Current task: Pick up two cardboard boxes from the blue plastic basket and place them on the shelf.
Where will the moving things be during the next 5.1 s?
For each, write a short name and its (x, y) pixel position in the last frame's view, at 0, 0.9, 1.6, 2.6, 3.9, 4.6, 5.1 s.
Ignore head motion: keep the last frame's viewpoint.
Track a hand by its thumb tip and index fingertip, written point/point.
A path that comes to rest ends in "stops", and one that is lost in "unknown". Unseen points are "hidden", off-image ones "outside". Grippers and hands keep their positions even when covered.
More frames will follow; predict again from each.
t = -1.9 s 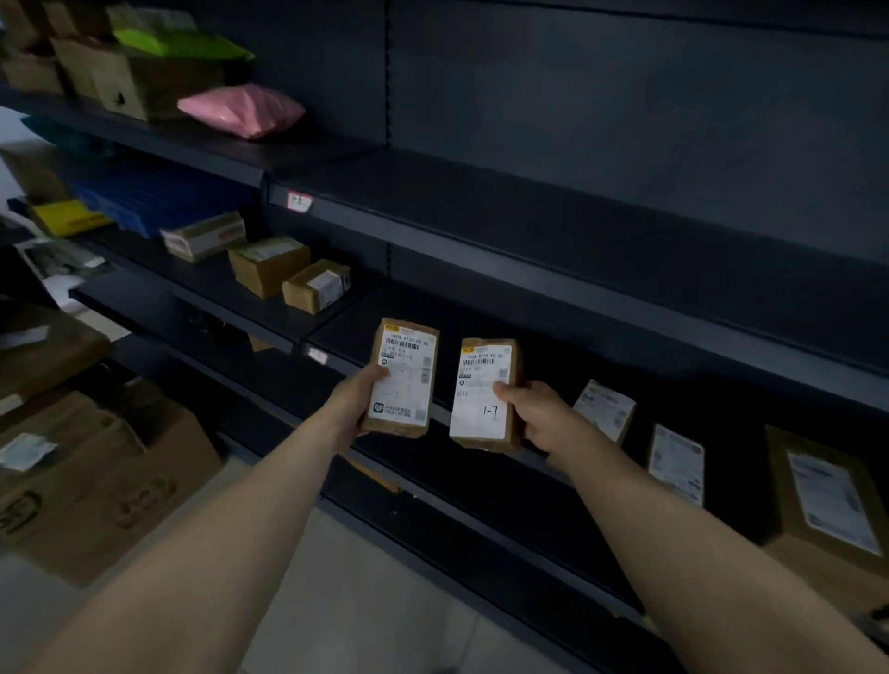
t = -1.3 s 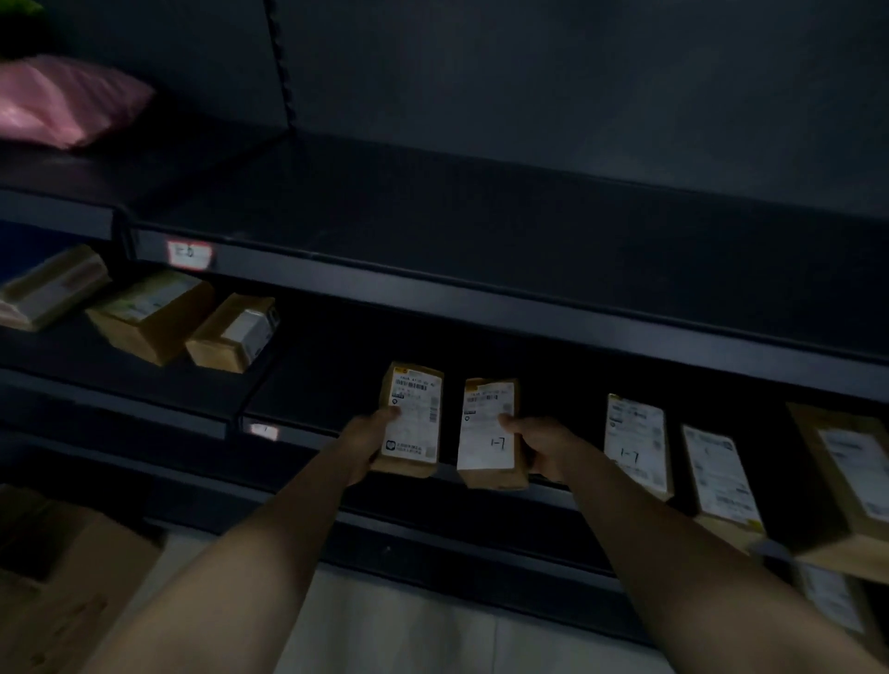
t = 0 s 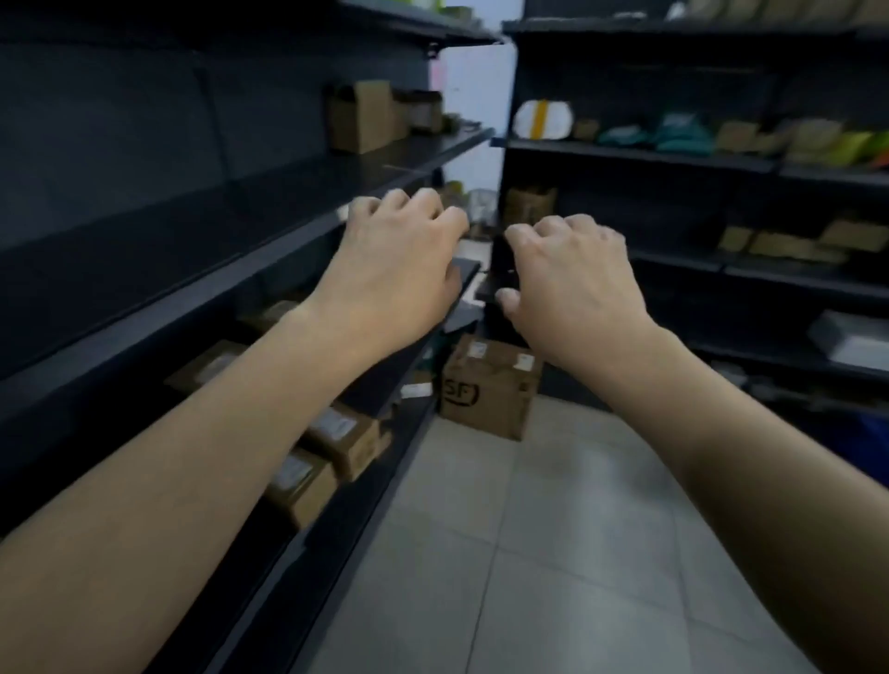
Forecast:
left hand: (460, 259)/(459, 227) outside outside outside outside outside outside
right hand: (504, 272)/(515, 241) outside outside outside outside outside outside

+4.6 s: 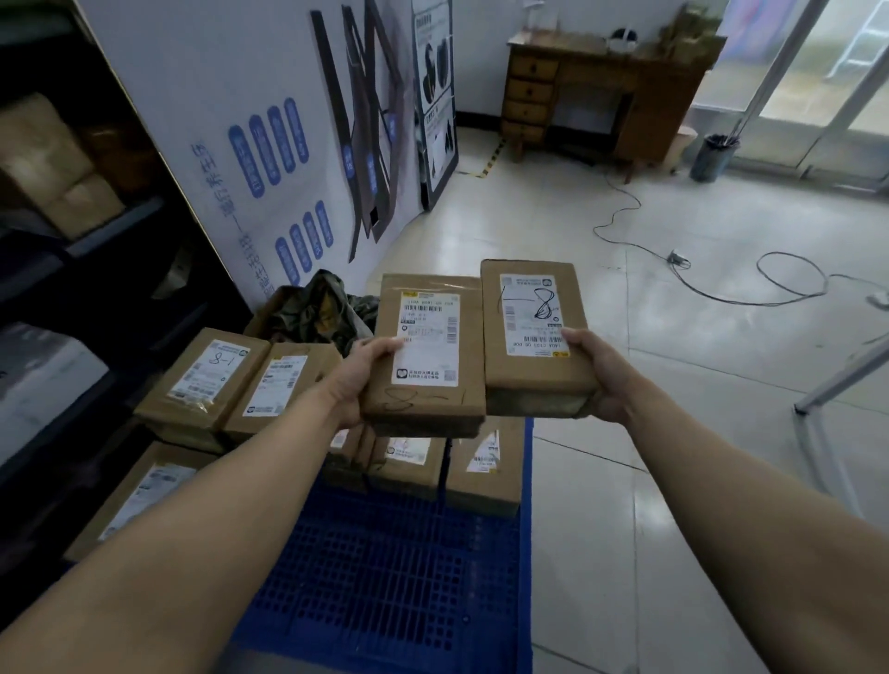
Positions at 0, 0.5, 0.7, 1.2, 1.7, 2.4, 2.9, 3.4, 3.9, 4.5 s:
cardboard box marked 8-1 below its label: (428, 352) (237, 291) outside hidden hidden hidden hidden hidden hidden hidden
cardboard box with large 8 on its label: (535, 335) (395, 240) (201, 274) hidden hidden hidden hidden hidden hidden hidden
left hand: (407, 344)/(398, 347) (180, 291)/(154, 292) outside unknown
right hand: (558, 333)/(544, 346) (428, 234)/(410, 251) (235, 266)/(231, 287) unknown

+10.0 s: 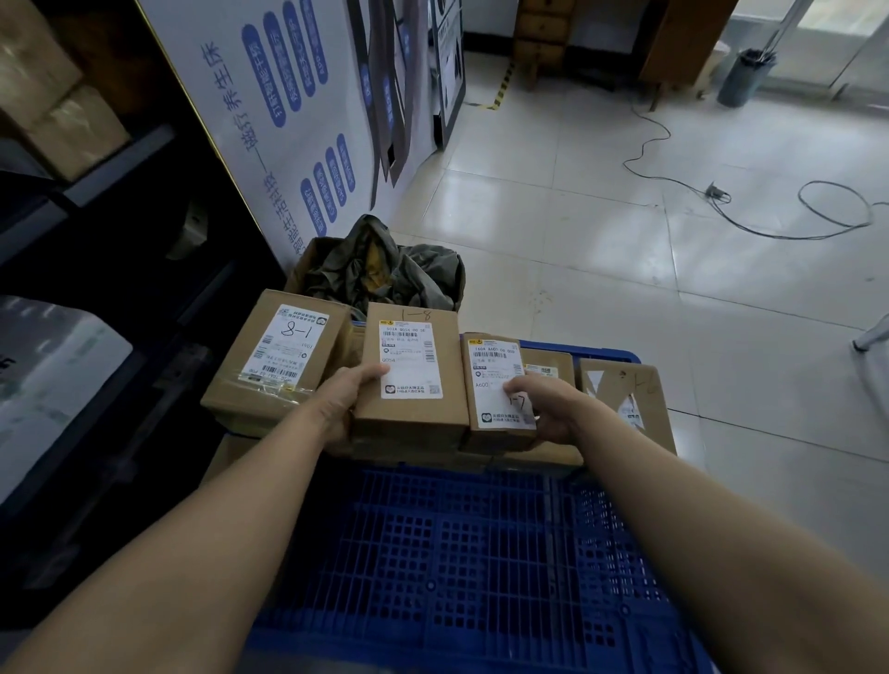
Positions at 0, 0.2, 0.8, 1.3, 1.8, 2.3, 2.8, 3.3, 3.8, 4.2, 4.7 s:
cardboard box marked 1-8 above its label: (410, 375) (417, 359) (232, 59) hidden hidden hidden hidden hidden hidden hidden hidden
narrow cardboard box marked 1-7: (497, 389) (509, 373) (458, 103) hidden hidden hidden hidden hidden hidden hidden hidden
left hand: (393, 368)/(385, 375) (395, 357)/(394, 363) (115, 53)/(192, 75) unknown
right hand: (501, 392)/(501, 381) (510, 373)/(511, 370) (470, 77)/(457, 87) unknown

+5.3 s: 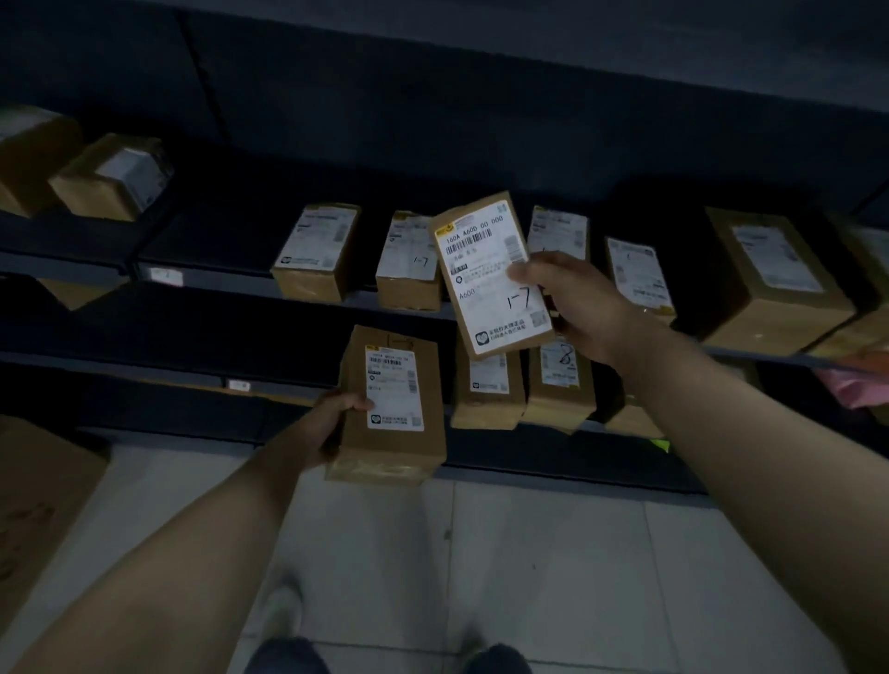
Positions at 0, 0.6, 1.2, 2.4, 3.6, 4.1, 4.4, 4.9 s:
cardboard box marked 1-8 above its label: (390, 403) (416, 376) (393, 379) (393, 379) hidden hidden hidden hidden
narrow cardboard box marked 1-7: (493, 277) (485, 266) (429, 201) (231, 225) hidden hidden hidden hidden
left hand: (375, 408)/(378, 402) (406, 375)/(408, 377) (385, 360)/(388, 350) (79, 167)/(122, 158) unknown
right hand: (508, 269)/(506, 265) (499, 269)/(493, 266) (442, 198)/(438, 199) (245, 203)/(252, 228) unknown

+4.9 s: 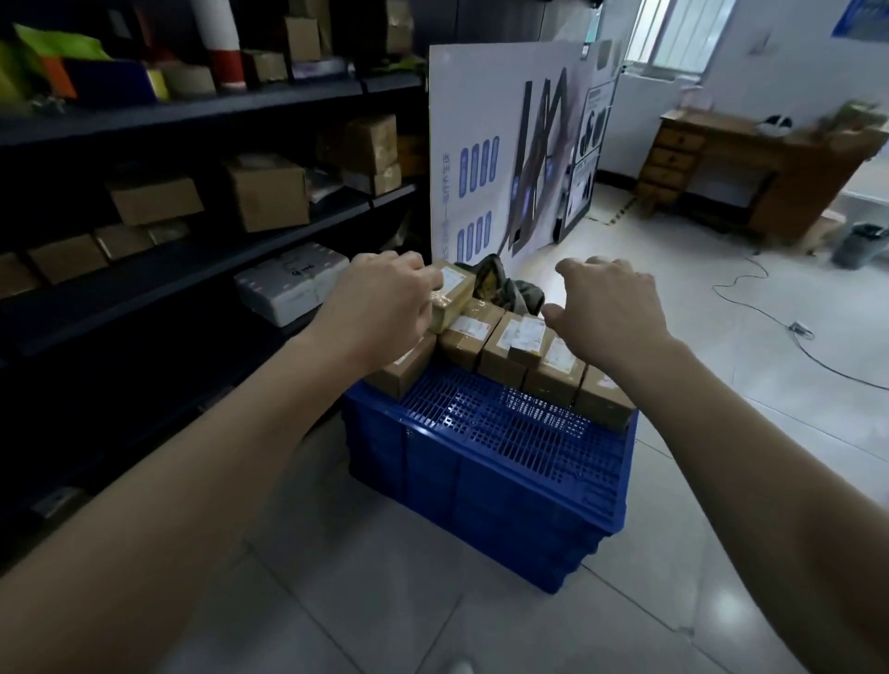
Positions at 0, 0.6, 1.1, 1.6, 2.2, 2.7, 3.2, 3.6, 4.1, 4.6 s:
taped cardboard box with 1-8 on its label: (449, 293) (449, 293) (449, 293) (439, 292) (459, 302) (467, 308) (477, 309) (470, 263) (387, 171) (4, 147)
small flat cardboard box marked 1-7: (528, 339) (528, 339) (528, 339) (528, 339) (512, 330) (512, 333) (516, 323) (513, 274) (439, 176) (116, 124)
left hand: (432, 293)/(437, 279) (438, 241)/(437, 232) (431, 275)/(421, 258) (437, 293)/(427, 296) (452, 300)/(442, 293) (459, 305)/(453, 299) (468, 308)/(465, 304) (458, 256)/(454, 260) (383, 173)/(354, 171) (13, 185)/outside
right hand: (550, 298)/(564, 269) (526, 241)/(535, 230) (513, 265)/(523, 260) (539, 319)/(548, 327) (504, 329)/(521, 335) (504, 330)/(533, 335) (508, 325)/(531, 321) (509, 280)/(527, 272) (441, 190)/(455, 169) (146, 149)/(136, 99)

